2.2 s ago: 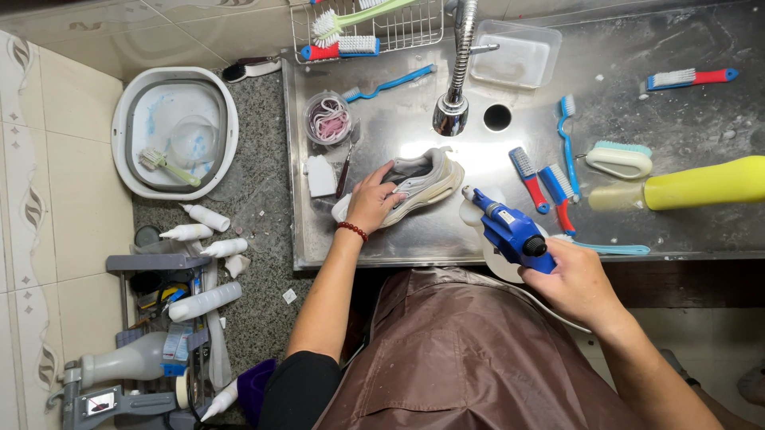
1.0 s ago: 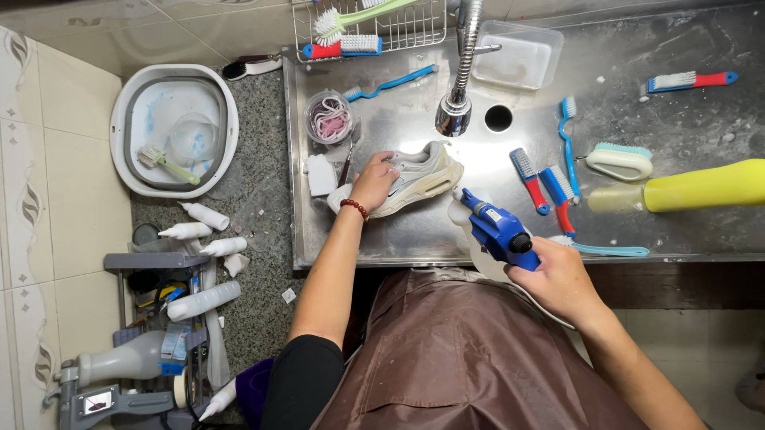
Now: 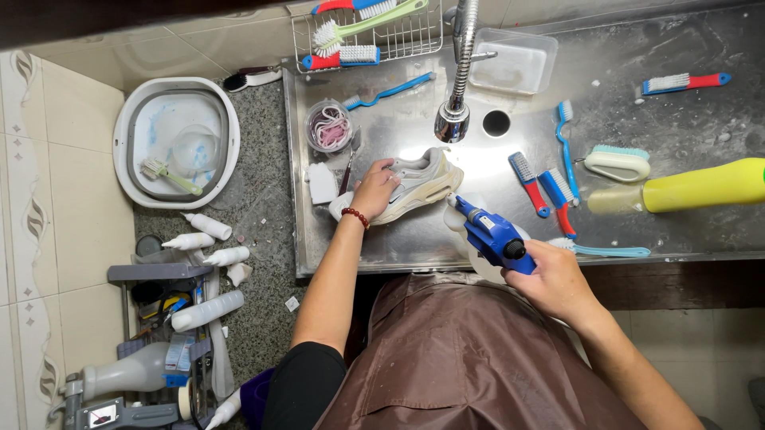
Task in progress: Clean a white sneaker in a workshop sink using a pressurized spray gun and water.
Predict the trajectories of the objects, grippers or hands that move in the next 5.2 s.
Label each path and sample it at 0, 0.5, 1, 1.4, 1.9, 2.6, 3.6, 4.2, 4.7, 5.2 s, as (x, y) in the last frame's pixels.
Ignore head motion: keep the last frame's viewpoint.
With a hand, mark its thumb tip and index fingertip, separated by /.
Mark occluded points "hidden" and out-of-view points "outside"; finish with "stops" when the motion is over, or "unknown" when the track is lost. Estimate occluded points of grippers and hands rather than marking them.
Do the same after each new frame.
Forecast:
white sneaker: (412, 186) (413, 185) (413, 185) (412, 186) (413, 201) (420, 196) (418, 195) (416, 195) (400, 180) (396, 179)
blue spray gun with white bottle: (494, 235) (496, 233) (501, 227) (511, 220) (521, 233) (505, 255) (506, 252) (511, 253) stops
left hand: (398, 180)/(398, 180) (398, 180)/(398, 180) (397, 180)/(397, 180) (398, 183)/(398, 181) (425, 213)/(417, 201) (426, 214)/(426, 201) (427, 214)/(427, 201) (436, 216)/(439, 200) (421, 203)/(430, 199) (416, 200)/(426, 195)
right hand: (507, 274)/(509, 258) (509, 271)/(513, 258) (513, 263)/(522, 254) (520, 260)/(529, 248) (529, 274)/(536, 258) (523, 293)/(529, 277) (517, 292)/(523, 269) (523, 293)/(527, 269) stops

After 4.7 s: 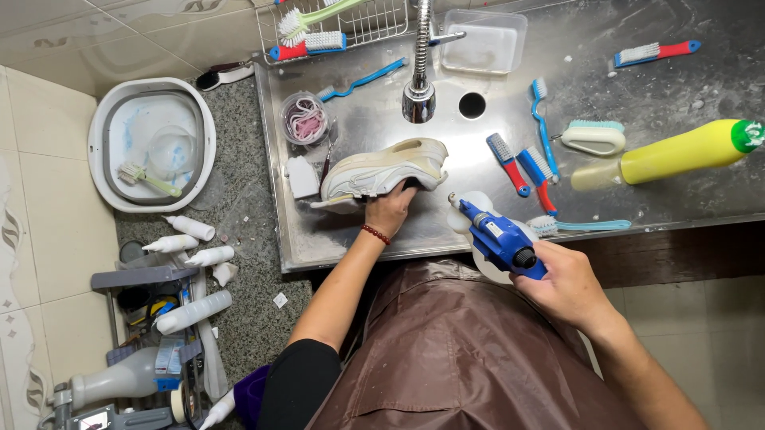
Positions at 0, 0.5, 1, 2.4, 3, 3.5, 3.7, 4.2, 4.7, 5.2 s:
white sneaker: (382, 171) (378, 170) (369, 168) (396, 181) (383, 164) stops
blue spray gun with white bottle: (501, 240) (497, 240) (503, 244) (512, 228) (498, 233) (494, 232) (491, 234) (491, 233) (487, 237) (496, 228)
left hand: (405, 192)/(414, 188) (400, 190)/(409, 184) (392, 187)/(400, 179) (416, 218)/(420, 206) (389, 177)/(389, 162) (385, 173)/(385, 167) (387, 176)/(390, 170) stops

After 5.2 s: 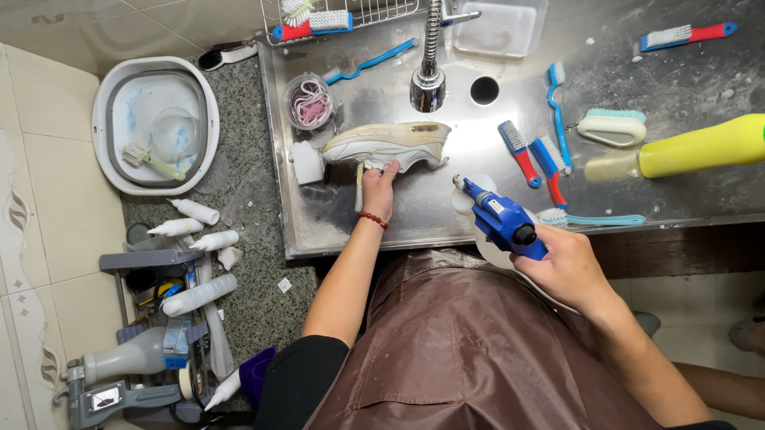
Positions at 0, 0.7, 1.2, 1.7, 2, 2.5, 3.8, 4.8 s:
white sneaker: (387, 143) (387, 136) (402, 150) (403, 163) (398, 166) (398, 167) (401, 168) (410, 166)
blue spray gun with white bottle: (503, 219) (508, 219) (504, 216) (490, 216) (479, 220) (479, 218) (491, 211) (485, 221)
left hand: (395, 162)/(399, 159) (392, 152)/(389, 142) (395, 164)/(395, 149) (396, 177)/(384, 157) (389, 182)/(385, 174) (389, 182)/(383, 174) (393, 187)/(383, 181) (401, 173)/(401, 169)
right hand: (516, 259)/(520, 241) (517, 261)/(520, 239) (514, 255)/(516, 239) (506, 254)/(508, 236) (498, 256)/(500, 240) (496, 254)/(500, 239) (506, 247)/(512, 231) (502, 259)/(506, 244)

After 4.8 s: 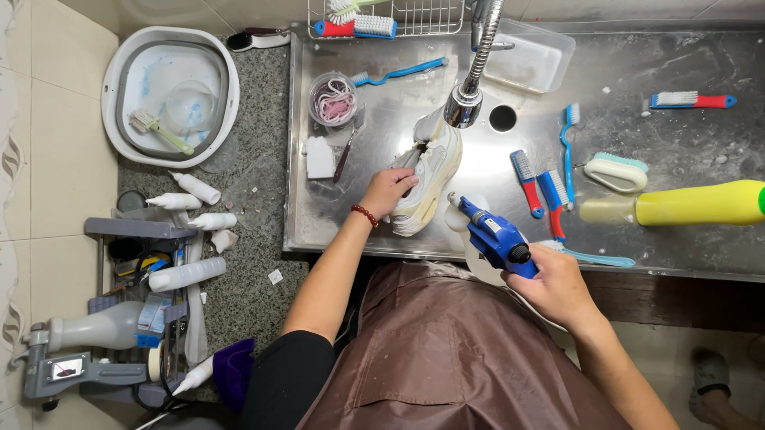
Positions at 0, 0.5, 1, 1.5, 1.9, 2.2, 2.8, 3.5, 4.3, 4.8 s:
white sneaker: (426, 174) (434, 177) (429, 171) (421, 165) (406, 147) (407, 147) (405, 148) (405, 150) (410, 145) (426, 149)
blue spray gun with white bottle: (497, 238) (501, 239) (508, 242) (499, 243) (526, 257) (515, 251) (508, 248) (503, 245) (510, 241) (519, 249)
left hand: (416, 180)/(416, 176) (415, 238)/(402, 201) (409, 188)/(386, 164) (403, 178)/(381, 153) (396, 164)/(372, 135) (395, 165)/(371, 136) (394, 165)/(370, 137) (399, 171)/(375, 140) (409, 167)/(382, 139) (431, 173)/(411, 135)
right hand: (508, 277)/(513, 263) (511, 278)/(515, 263) (510, 284)/(515, 265) (509, 287)/(514, 268) (531, 300)/(533, 274) (519, 295)/(523, 274) (511, 291)/(516, 271) (508, 285)/(510, 263) (512, 283)/(516, 260) (518, 287)/(524, 265)

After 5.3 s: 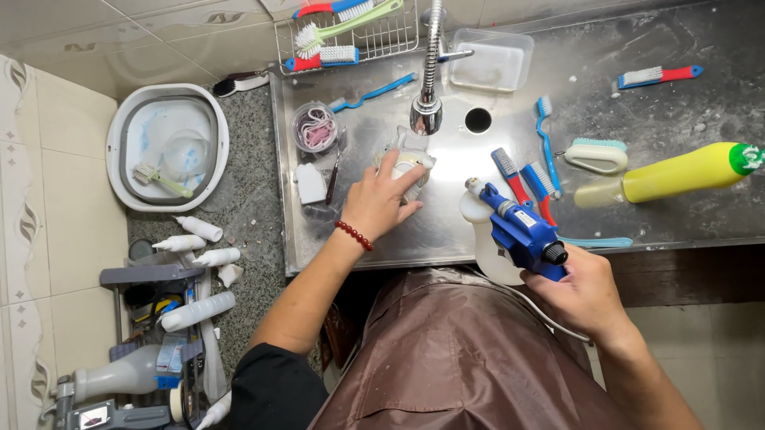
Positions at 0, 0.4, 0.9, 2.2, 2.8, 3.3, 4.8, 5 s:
white sneaker: (405, 165) (408, 168) (406, 167) (405, 159) (405, 158) (402, 140) (404, 134) (402, 132)
blue spray gun with white bottle: (525, 233) (511, 244) (522, 248) (492, 258) (492, 258) (513, 249) (498, 259) (501, 257)
left hand: (416, 206)/(424, 167) (414, 215)/(416, 159) (410, 200)/(388, 160) (411, 203)/(379, 167) (411, 202)/(380, 167) (413, 188)/(379, 164) (416, 182)/(377, 152) (415, 184)/(375, 154)
right hand: (526, 276)/(530, 258) (518, 284)/(519, 263) (526, 289)/(527, 266) (514, 292)/(518, 274) (514, 292)/(518, 273) (524, 289)/(525, 265) (522, 297)/(524, 268) (521, 295)/(523, 266)

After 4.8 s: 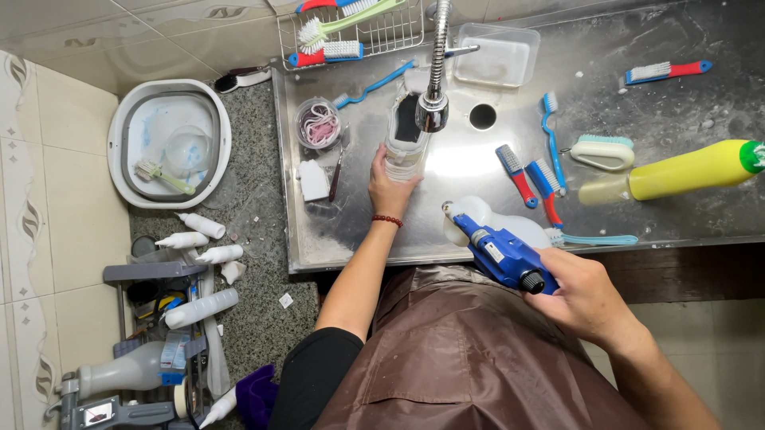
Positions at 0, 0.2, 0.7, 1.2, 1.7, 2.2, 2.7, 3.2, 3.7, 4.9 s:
blue spray gun with white bottle: (506, 256) (509, 253) (513, 249) (503, 252) (499, 256) (494, 256) (489, 268) (478, 283) (477, 284) (505, 259)
left hand: (420, 177)/(382, 147) (420, 178)/(380, 149) (398, 185)/(388, 171) (399, 173)/(394, 169) (396, 174)/(395, 169) (410, 169)/(405, 173) (409, 169)/(402, 172) (409, 170)/(401, 176) (409, 170)/(400, 174) (423, 210)/(380, 186)
right hand: (530, 294)/(531, 264) (529, 291)/(530, 263) (528, 287)/(534, 267) (523, 289)/(530, 270) (519, 293)/(527, 277) (514, 293)/(526, 280) (514, 304)/(520, 281) (507, 318)/(500, 272) (506, 320)/(499, 271) (521, 299)/(525, 278)

